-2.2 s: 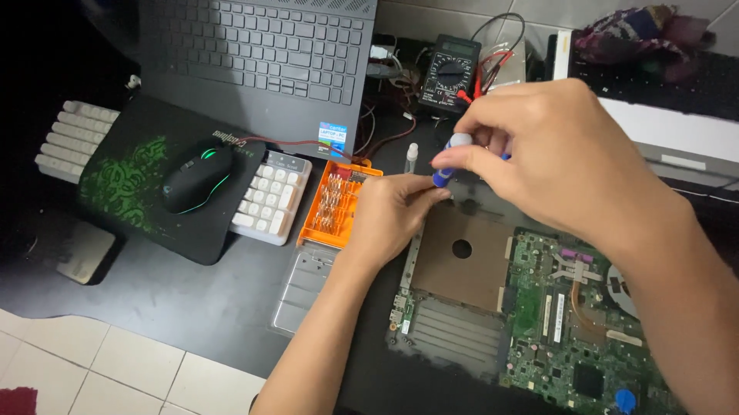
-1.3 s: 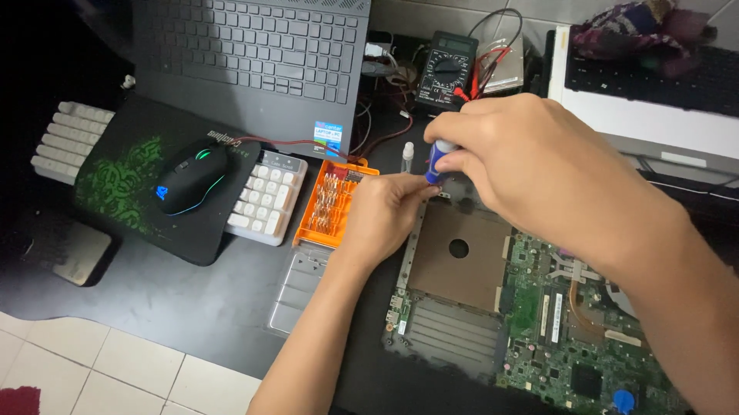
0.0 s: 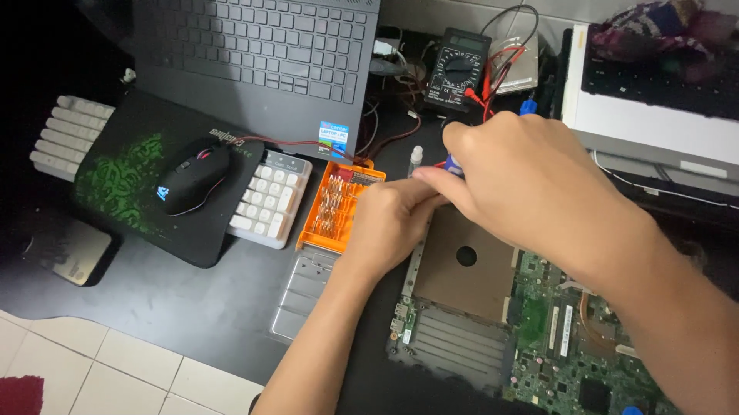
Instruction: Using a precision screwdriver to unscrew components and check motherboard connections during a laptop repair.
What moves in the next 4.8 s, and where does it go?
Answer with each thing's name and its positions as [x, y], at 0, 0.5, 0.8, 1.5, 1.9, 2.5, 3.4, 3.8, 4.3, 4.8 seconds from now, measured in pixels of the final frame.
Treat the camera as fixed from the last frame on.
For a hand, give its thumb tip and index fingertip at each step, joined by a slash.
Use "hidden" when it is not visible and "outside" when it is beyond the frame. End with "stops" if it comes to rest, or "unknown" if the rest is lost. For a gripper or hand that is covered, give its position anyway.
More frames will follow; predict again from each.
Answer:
left hand: [444, 196]/[451, 196] [438, 195]/[442, 205] [436, 198]/[437, 208] [447, 197]/[452, 199] [446, 195]/[435, 210] [450, 194]/[445, 205] [450, 196]/[442, 208] [450, 197]/[445, 204] stops
right hand: [427, 179]/[485, 179] [436, 185]/[491, 182] [447, 186]/[478, 175] [437, 181]/[497, 191] [444, 173]/[471, 161] [448, 182]/[477, 168] [449, 178]/[482, 166] [449, 174]/[487, 168] [448, 173]/[489, 174] [448, 174]/[492, 178]

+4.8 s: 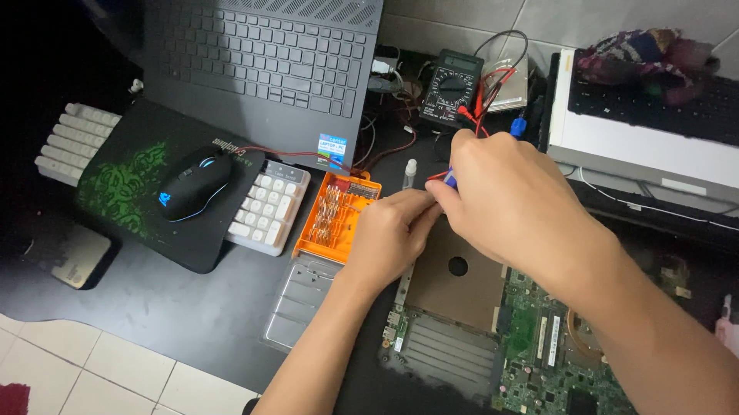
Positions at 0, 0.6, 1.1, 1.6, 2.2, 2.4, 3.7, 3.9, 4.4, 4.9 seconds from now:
blue precision screwdriver with grey cap: [450, 179] [446, 175] [447, 172] [483, 155] [475, 162] [471, 163] [474, 167] [479, 167] [474, 165] [478, 188]
left hand: [439, 205]/[438, 210] [432, 205]/[435, 213] [436, 204]/[437, 208] [468, 191]/[450, 205] [461, 195]/[441, 215] [460, 197]/[442, 214] [465, 201]/[465, 194] [465, 199]/[469, 199] [464, 198]/[465, 199] [478, 205]/[465, 206]
right hand: [436, 183]/[477, 188] [436, 185]/[441, 165] [427, 182]/[456, 167] [462, 161]/[500, 141] [453, 165]/[500, 164] [445, 171]/[494, 165] [481, 166]/[467, 157] [474, 166]/[466, 150] [484, 168]/[481, 120] [433, 320]/[434, 312]

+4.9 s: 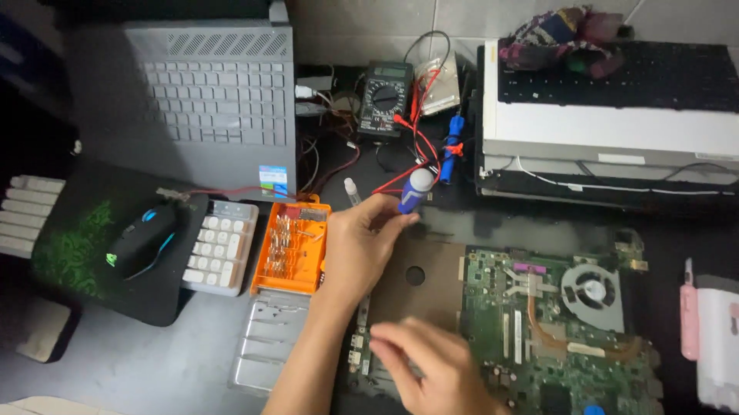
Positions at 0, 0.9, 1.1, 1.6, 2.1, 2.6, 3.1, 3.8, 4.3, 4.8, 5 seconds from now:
blue precision screwdriver with grey cap: [412, 198] [393, 189] [387, 195] [391, 179] [390, 181] [392, 205] [396, 200] [396, 197] [401, 195] [398, 198] [398, 202]
left hand: [415, 215]/[403, 218] [403, 220]/[398, 219] [408, 221]/[392, 230] [407, 222]/[399, 227] [409, 221]/[397, 221] [413, 223]/[400, 227] [408, 223]/[403, 218] [404, 222]/[403, 220] [408, 225]/[407, 219] [399, 229]/[414, 224] [406, 228]/[408, 222]
right hand: [375, 344]/[376, 335] [373, 345]/[378, 356] [373, 348]/[376, 357] [375, 348]/[377, 358] [426, 222]/[423, 212] [370, 208]/[377, 185] [398, 196]/[383, 170] [388, 204]/[376, 168] [383, 201]/[375, 162] [395, 197]/[376, 158] [381, 208]/[377, 160]

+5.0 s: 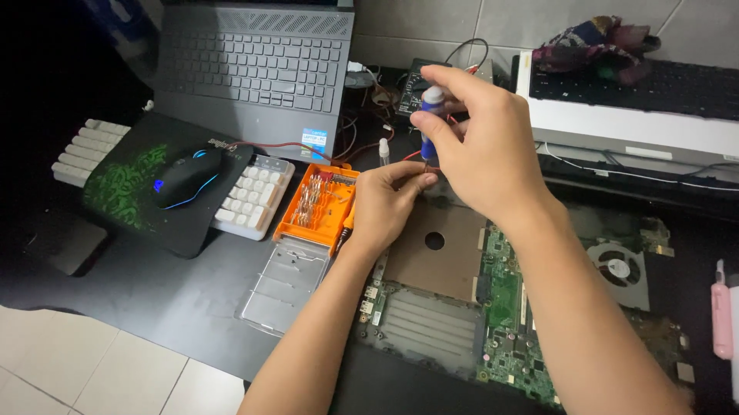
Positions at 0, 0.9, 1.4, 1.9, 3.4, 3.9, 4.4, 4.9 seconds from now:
left hand: [432, 176]/[434, 173] [435, 179]/[427, 178] [434, 177]/[432, 174] [431, 177]/[431, 172] [438, 179]/[420, 183] [431, 177]/[433, 172] [440, 180]/[424, 181] [436, 179]/[421, 183]
right hand: [417, 116]/[419, 72] [418, 121]/[417, 75] [419, 116]/[432, 61] [434, 118]/[434, 64] [403, 134]/[419, 111] [430, 120]/[432, 69] [419, 129]/[426, 77] [398, 136]/[414, 114]

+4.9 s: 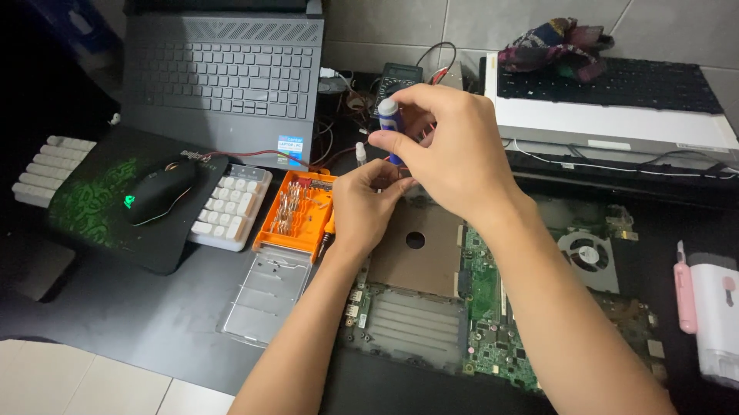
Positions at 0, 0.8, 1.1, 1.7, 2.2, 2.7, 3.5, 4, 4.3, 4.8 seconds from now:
blue precision screwdriver with grey cap: [391, 138] [408, 135] [409, 133] [436, 118] [464, 115] [528, 110] [534, 125] [551, 123] [535, 126] [457, 123]
opened laptop base with green motherboard: [494, 290] [494, 290] [494, 290] [494, 290] [494, 290] [498, 293] [499, 291] [510, 304] [515, 308] [505, 301]
left hand: [413, 180]/[398, 184] [416, 181]/[407, 180] [418, 182]/[408, 179] [427, 192]/[424, 173] [438, 193]/[438, 189] [462, 204]/[457, 210] [465, 208]/[470, 200] [478, 219]/[480, 213] [483, 220]/[484, 211] [439, 164]/[447, 149]
right hand: [373, 139]/[386, 117] [390, 134]/[393, 86] [396, 129]/[393, 83] [424, 112]/[422, 66] [448, 106]/[450, 56] [515, 104]/[517, 47] [516, 117]/[516, 68] [534, 120]/[536, 61] [514, 124]/[516, 71] [444, 108]/[448, 83]

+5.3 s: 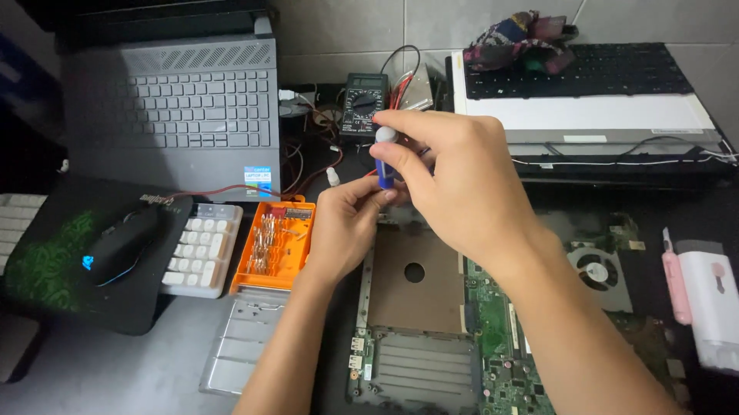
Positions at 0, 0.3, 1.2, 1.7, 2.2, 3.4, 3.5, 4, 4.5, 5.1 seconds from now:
left hand: [392, 193]/[407, 189] [390, 196]/[404, 196] [391, 201]/[400, 207] [398, 200]/[397, 193] [400, 197]/[390, 197] [400, 198]/[393, 195] [393, 198]/[400, 193] [400, 201]/[395, 201] [403, 202]/[391, 200] [401, 201]/[388, 201]
right hand: [378, 148]/[375, 119] [376, 153]/[375, 126] [367, 159]/[369, 129] [380, 149]/[371, 136] [403, 153]/[358, 146] [393, 148]/[368, 123] [399, 145]/[370, 116] [385, 152]/[368, 116] [377, 151]/[364, 122] [380, 152]/[363, 121]

